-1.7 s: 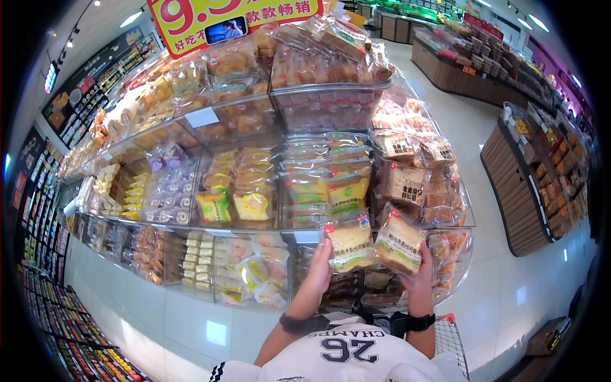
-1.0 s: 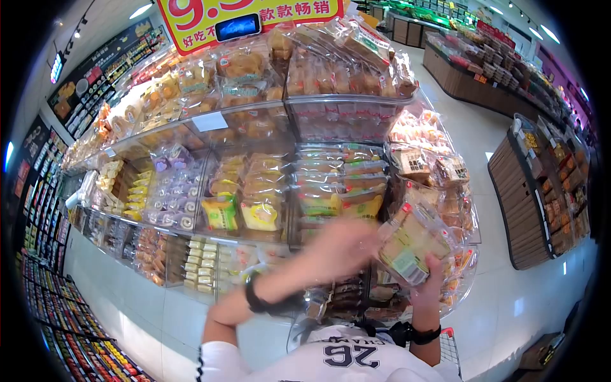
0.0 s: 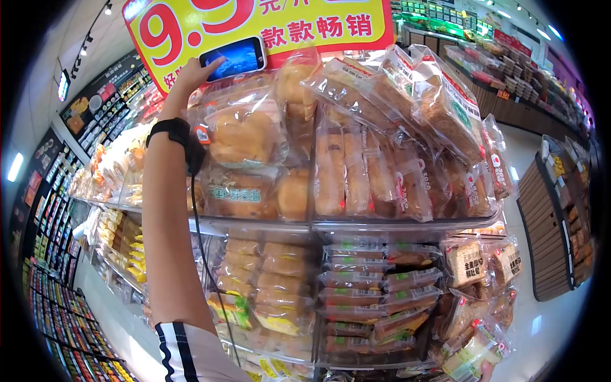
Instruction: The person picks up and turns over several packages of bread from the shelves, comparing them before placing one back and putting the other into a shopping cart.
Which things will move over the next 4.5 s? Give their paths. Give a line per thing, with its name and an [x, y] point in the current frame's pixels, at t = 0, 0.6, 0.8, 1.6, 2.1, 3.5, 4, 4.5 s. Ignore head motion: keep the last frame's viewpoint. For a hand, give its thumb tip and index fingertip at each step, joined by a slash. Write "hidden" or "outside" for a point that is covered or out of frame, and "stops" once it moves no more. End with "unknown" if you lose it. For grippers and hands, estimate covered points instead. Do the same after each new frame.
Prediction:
left hand: [226, 62]/[203, 68] [225, 61]/[205, 65] [227, 61]/[207, 66] [225, 60]/[210, 62] [228, 71]/[213, 66] [219, 65]/[205, 66] [204, 70]/[201, 71] [221, 62]/[207, 76]

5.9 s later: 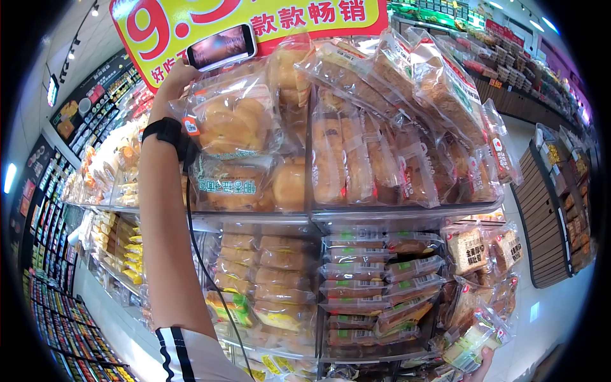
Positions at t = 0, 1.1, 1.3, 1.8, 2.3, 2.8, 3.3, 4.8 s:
left hand: [204, 70]/[195, 67] [208, 63]/[203, 67] [210, 60]/[204, 65] [211, 60]/[203, 68] [218, 58]/[198, 72] [213, 61]/[204, 69] [216, 57]/[204, 69] [221, 62]/[205, 66]

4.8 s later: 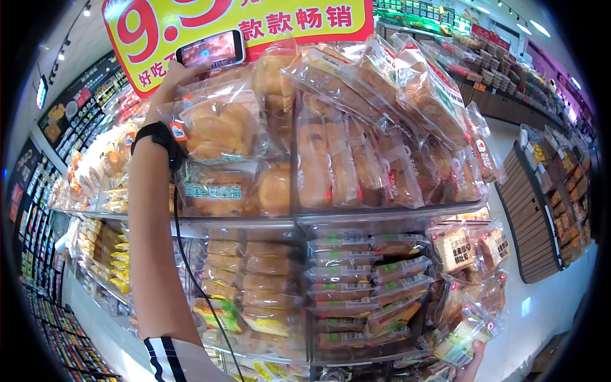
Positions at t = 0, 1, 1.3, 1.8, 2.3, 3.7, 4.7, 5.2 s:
left hand: [207, 67]/[192, 71] [200, 65]/[185, 71] [203, 65]/[190, 71] [203, 64]/[189, 73] [201, 64]/[187, 72] [199, 59]/[191, 64] [192, 54]/[183, 67] [119, 53]/[123, 54]

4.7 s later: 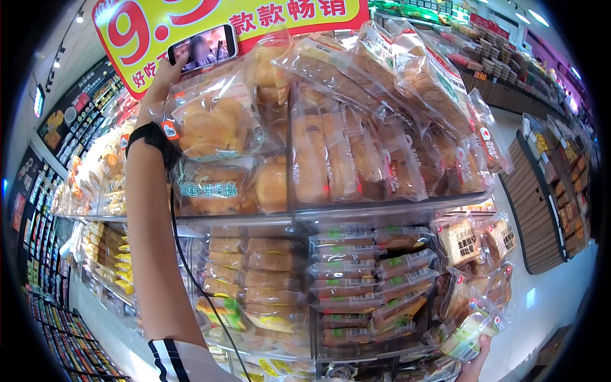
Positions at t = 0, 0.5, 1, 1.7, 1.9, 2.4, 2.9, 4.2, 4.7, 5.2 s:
toast bread pack with green and white label: [469, 331] [468, 331] outside hidden hidden hidden hidden hidden hidden hidden
left hand: [185, 52]/[177, 65] [108, 57]/[113, 57] outside/[424, 364] outside/[404, 381] outside/[407, 380] outside outside outside stops
right hand: [487, 337]/[481, 325] [482, 339]/[482, 321] outside/[457, 354] outside outside outside outside outside outside outside

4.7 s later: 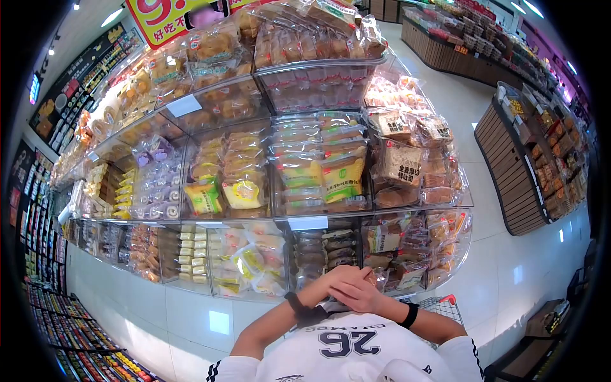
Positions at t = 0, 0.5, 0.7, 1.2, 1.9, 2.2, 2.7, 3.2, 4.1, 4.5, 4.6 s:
toast bread pack with green and white label: hidden hidden hidden hidden [362, 285] [364, 283] [363, 284] [361, 282] [355, 249] stops
left hand: [365, 284]/[369, 272] [364, 283]/[367, 272] [367, 284]/[369, 272] [362, 287]/[367, 275] [354, 292]/[359, 265] [355, 292]/[360, 266] [354, 289]/[359, 266] [351, 291]/[356, 267] [350, 259]/[335, 234] [343, 248]/[327, 230] [343, 249]/[327, 230]
right hand: [347, 302]/[333, 290] [349, 298]/[339, 286] [348, 297]/[337, 286] [351, 291]/[342, 283] outside unknown

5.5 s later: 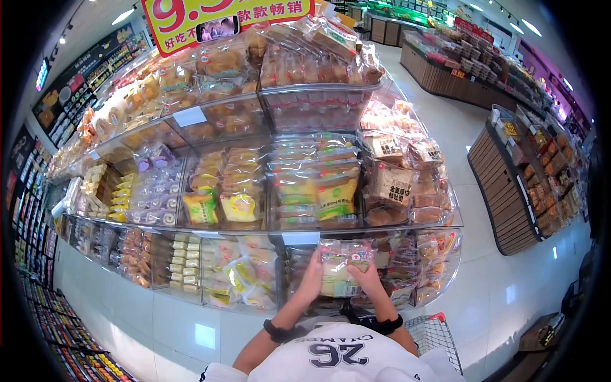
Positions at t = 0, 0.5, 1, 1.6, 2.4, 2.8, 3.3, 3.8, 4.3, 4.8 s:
toast bread pack with green and white label: [344, 262] [338, 265] [336, 256] [324, 264] [315, 266] [314, 269] [321, 276] [318, 271] [316, 266] [310, 267]
toast bread pack with green and white label: [345, 270] [340, 272] [345, 262] [360, 267] [357, 271] [356, 274] [360, 279] [358, 277] [361, 276] [368, 274]
left hand: [321, 259]/[321, 246] [311, 255]/[322, 256] [315, 239]/[323, 240] [303, 248]/[312, 247] [290, 262]/[297, 255] [292, 264]/[298, 260] [301, 269]/[309, 261] [296, 261]/[306, 255] [287, 256]/[301, 253] [277, 261]/[290, 257]
right hand: [347, 269]/[362, 244] [345, 270]/[355, 247] [351, 255]/[354, 243] [367, 258]/[368, 251] [367, 252]/[366, 252] [367, 257]/[365, 256] [371, 261]/[370, 259] [370, 258]/[369, 255] [379, 256]/[372, 257] [388, 254]/[379, 259]

